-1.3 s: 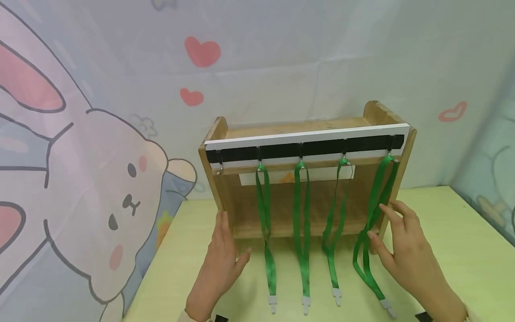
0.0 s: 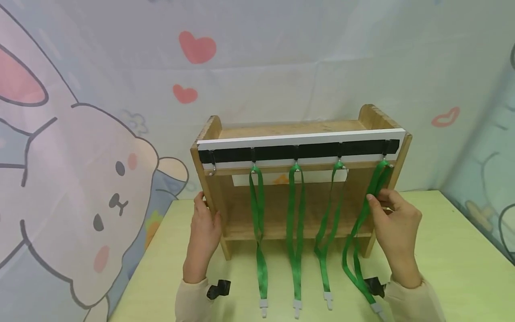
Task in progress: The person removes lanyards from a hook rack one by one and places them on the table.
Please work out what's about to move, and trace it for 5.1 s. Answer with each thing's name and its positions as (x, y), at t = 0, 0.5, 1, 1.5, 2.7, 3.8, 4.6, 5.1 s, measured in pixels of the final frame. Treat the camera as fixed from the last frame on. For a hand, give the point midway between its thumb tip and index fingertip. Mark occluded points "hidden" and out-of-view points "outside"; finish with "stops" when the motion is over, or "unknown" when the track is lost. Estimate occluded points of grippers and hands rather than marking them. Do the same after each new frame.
green lanyard with white clip: (359, 225) (363, 227) (369, 232) (369, 239) (358, 264) (347, 270) (349, 275) (349, 275)
right hand: (362, 192) (369, 190) (376, 189) (373, 206) (353, 238) (347, 256) (342, 262) (342, 261)

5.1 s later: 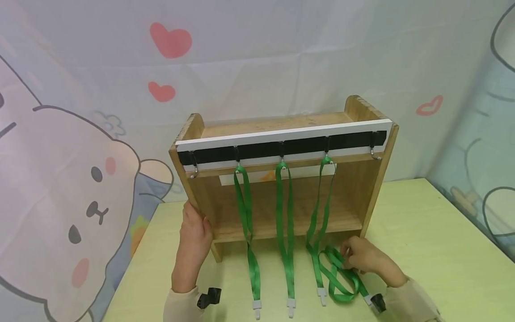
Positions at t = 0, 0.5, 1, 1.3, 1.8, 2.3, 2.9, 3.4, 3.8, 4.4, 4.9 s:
green lanyard with white clip: (340, 273) (335, 272) (328, 276) stops
green lanyard with white clip: (316, 231) (316, 231) (316, 231) (316, 231) (316, 231) (316, 231) (316, 231) (317, 233) (327, 233) (321, 246) (315, 256)
right hand: (334, 255) (334, 252) (338, 242) (335, 229) (336, 199) (329, 178) (319, 179) (321, 178) (330, 185) (320, 209) (310, 227)

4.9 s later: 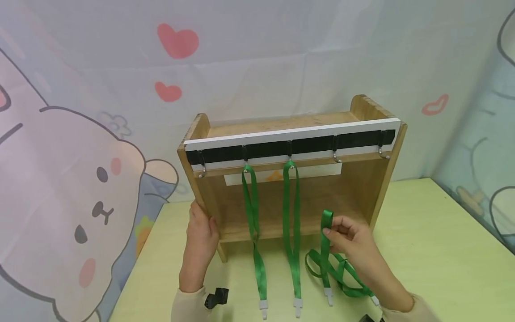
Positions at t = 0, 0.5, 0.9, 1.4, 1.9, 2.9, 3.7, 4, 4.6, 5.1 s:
green lanyard with white clip: (323, 257) (320, 262) (319, 269) (319, 274) (319, 276) (307, 285) stops
right hand: (318, 227) (317, 232) (310, 244) (312, 250) (311, 254) (317, 249) (300, 214) (298, 205) (288, 192) (286, 193)

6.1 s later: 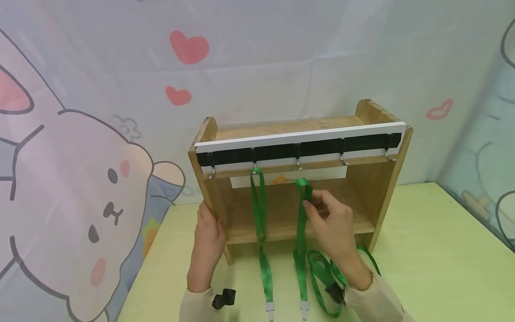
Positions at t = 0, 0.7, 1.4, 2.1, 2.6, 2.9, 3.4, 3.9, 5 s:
green lanyard with white clip: (300, 246) (294, 256) (287, 267) (288, 276) (288, 277) (288, 275) (270, 279) stops
right hand: (300, 200) (289, 225) (284, 249) (290, 262) (290, 262) (294, 261) (292, 251) (281, 227) (259, 202)

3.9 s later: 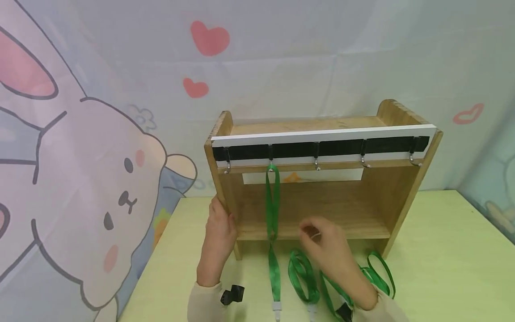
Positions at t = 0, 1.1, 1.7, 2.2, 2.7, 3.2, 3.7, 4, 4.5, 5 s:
green lanyard with white clip: (272, 240) (272, 240) (269, 239) (273, 240) (271, 239) (270, 248) (268, 256) (267, 260) (268, 266) (265, 274)
right hand: (293, 227) (273, 200) (263, 198) (264, 198) (264, 198) (263, 208) (262, 228) (262, 235) (261, 245) (259, 257)

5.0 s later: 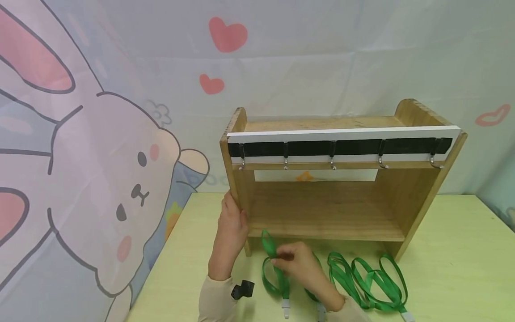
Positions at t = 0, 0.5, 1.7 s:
right hand: (269, 255) (270, 264) (277, 265)

